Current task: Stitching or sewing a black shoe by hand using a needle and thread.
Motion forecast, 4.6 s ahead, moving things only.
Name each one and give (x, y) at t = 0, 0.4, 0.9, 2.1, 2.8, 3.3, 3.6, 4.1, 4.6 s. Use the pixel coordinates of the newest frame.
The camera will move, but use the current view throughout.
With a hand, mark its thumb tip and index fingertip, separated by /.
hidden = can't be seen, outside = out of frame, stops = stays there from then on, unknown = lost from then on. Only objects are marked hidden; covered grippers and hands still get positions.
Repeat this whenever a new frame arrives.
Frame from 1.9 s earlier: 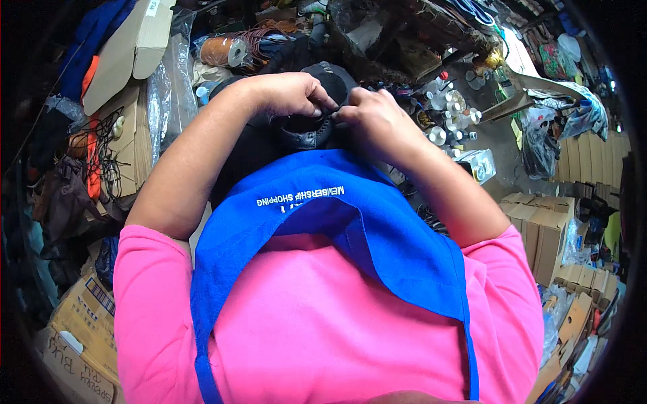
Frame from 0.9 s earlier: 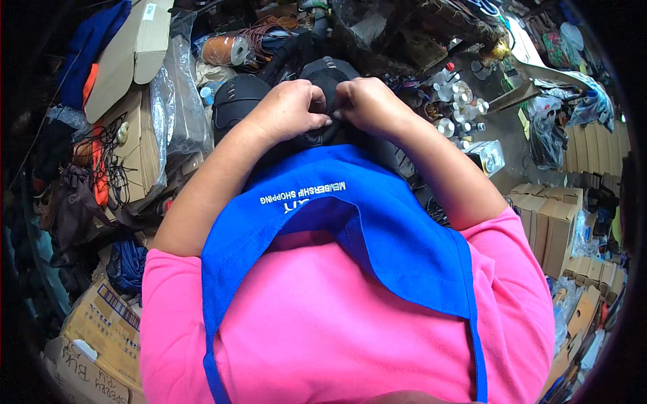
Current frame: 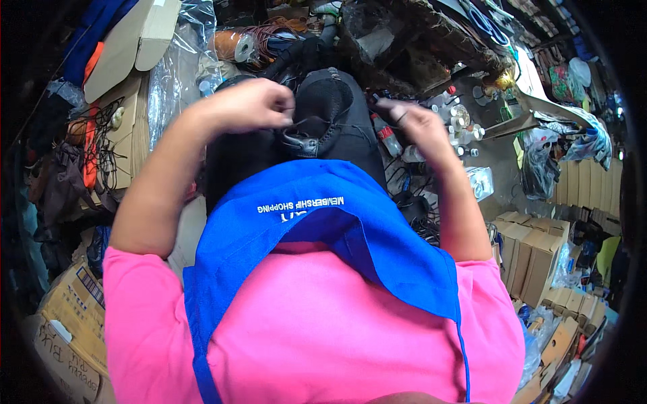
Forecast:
black thread: (349, 126) (351, 130) (352, 131) (353, 136) (355, 140) (345, 128) stops
left hand: (282, 121)/(277, 116) (313, 132)/(306, 125) (245, 31)/(240, 62) (312, 160)/(306, 137) (340, 110)/(343, 89) (331, 107)/(341, 96) (323, 110)/(343, 105) stops
right hand: (402, 114)/(389, 105) (367, 139)/(378, 141) (368, 146)/(380, 151) (329, 103)/(351, 85) (369, 154)/(382, 152) (364, 131)/(353, 118) (365, 131)/(354, 119) (364, 123)/(349, 118) (358, 123)/(346, 115)

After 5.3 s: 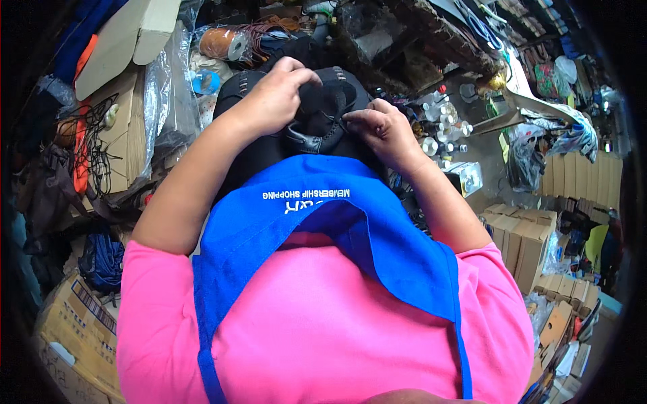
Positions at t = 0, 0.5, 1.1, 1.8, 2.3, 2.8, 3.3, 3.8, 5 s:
black thread: hidden hidden hidden (350, 130) (350, 130) (350, 129) (344, 126) hidden (349, 116)
steel sewing needle: hidden (314, 119) (318, 121) (325, 119) (328, 119) (330, 119) (324, 118) hidden hidden
left hand: (296, 94)/(315, 83) (295, 119)/(304, 111) (303, 124)/(308, 115) (307, 120)/(319, 113) (310, 119)/(318, 113) (318, 118)/(327, 112) (311, 122)/(314, 112) (323, 121)/(322, 113) (318, 121)/(318, 113)
right hand: (354, 130)/(349, 120) (352, 142)/(337, 121) (362, 140)/(345, 125) (367, 122)/(345, 117) (365, 122)/(345, 118) (357, 126)/(342, 118) (352, 128)/(344, 115) (345, 123)/(348, 119) (369, 119)/(368, 110)

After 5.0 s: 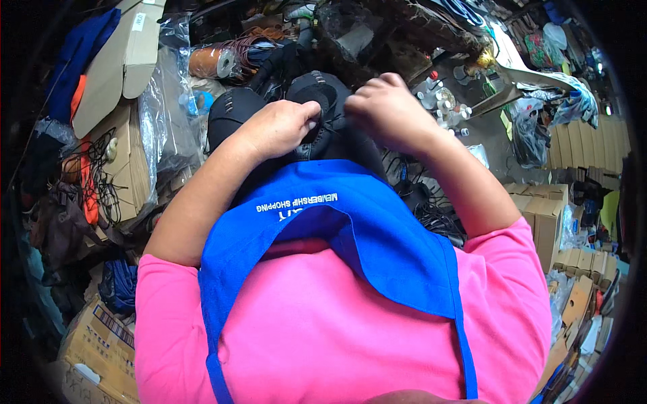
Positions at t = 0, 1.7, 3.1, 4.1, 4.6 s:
black shoe: (319, 121) (302, 119) (306, 128) (307, 132) (316, 127)
black thread: (340, 117) (262, 126) hidden hidden hidden
left hand: (309, 126)/(309, 119) (39, 173)/(33, 157) (323, 121)/(323, 108) (310, 118)/(324, 111) (312, 115)/(313, 88)
right hand: (359, 117)/(357, 109) (498, 167)/(501, 157) (350, 117)/(347, 111) (343, 128)/(342, 124) (335, 130)/(339, 121)

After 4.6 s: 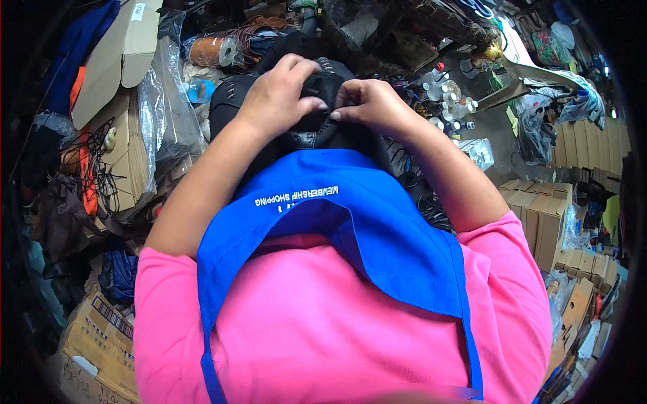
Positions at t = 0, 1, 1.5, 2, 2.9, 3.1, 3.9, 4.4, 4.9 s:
black thread: hidden (322, 110) (356, 121) stops
steel sewing needle: hidden hidden hidden hidden (343, 113) (343, 113) (342, 114) (343, 110) (328, 111)
left hand: (313, 102)/(314, 75) (224, 50)/(218, 75) (320, 143)/(306, 117) (331, 97)/(328, 83) (330, 100)/(337, 88) (326, 105)/(337, 95) (329, 105)/(342, 99) (328, 107)/(344, 97) (303, 87)/(323, 71)
right hand: (337, 118)/(341, 109) (380, 140)/(389, 141) (391, 99)/(391, 86) (343, 124)/(356, 121) (376, 124)/(355, 110) (371, 123)/(354, 110) (365, 122)/(351, 113) (368, 111)/(351, 107) (351, 118)/(346, 108)

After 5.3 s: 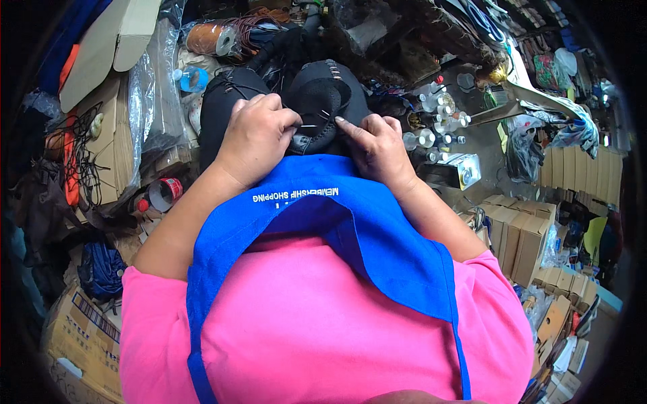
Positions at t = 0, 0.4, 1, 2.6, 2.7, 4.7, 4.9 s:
black thread: (349, 129) (348, 128) (350, 130) (349, 129) (348, 130) (276, 108) (344, 123)
steel sewing needle: (308, 126) (319, 113) (327, 118) (355, 116) (359, 117) hidden hidden
left hand: (289, 128)/(297, 121) (300, 118)/(313, 107) (302, 121)/(315, 114) (313, 116)/(314, 111) (313, 116)/(314, 112) unknown
right hand: (355, 144)/(338, 123) (362, 127)/(344, 117) (363, 122)/(344, 115) (364, 131)/(369, 124) (368, 132)/(372, 127) (501, 175)/(504, 169) (425, 144)/(427, 121)

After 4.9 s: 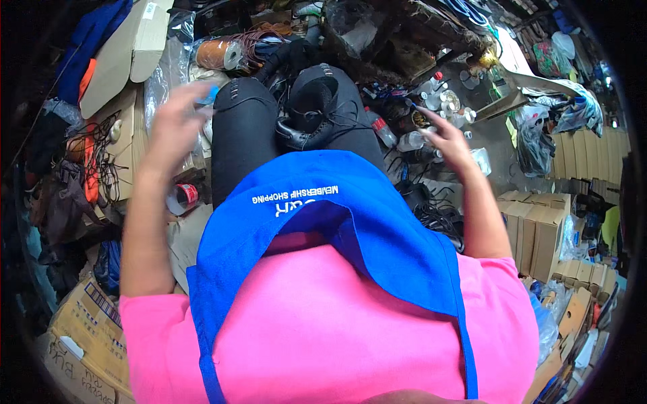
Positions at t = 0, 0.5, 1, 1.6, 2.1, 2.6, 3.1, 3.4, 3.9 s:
black thread: (344, 123) (334, 121) (335, 114) (338, 119) (308, 140) (320, 132) (333, 123) (340, 118) (324, 115)
left hand: (193, 116)/(198, 83) (303, 122)/(304, 109) (179, 117)/(179, 111) (321, 114)/(324, 99) (315, 121)/(329, 112) (312, 110)/(327, 90) (313, 125)/(311, 115) (310, 127)/(307, 119) (259, 128)/(248, 125)
right hand: (425, 135)/(424, 112) (348, 133)/(358, 138) (407, 117)/(402, 113) (352, 113)/(349, 107) (352, 127)/(341, 120) (342, 116)/(340, 115) (336, 124)/(334, 114) (343, 112)/(345, 109) (432, 54)/(411, 44)

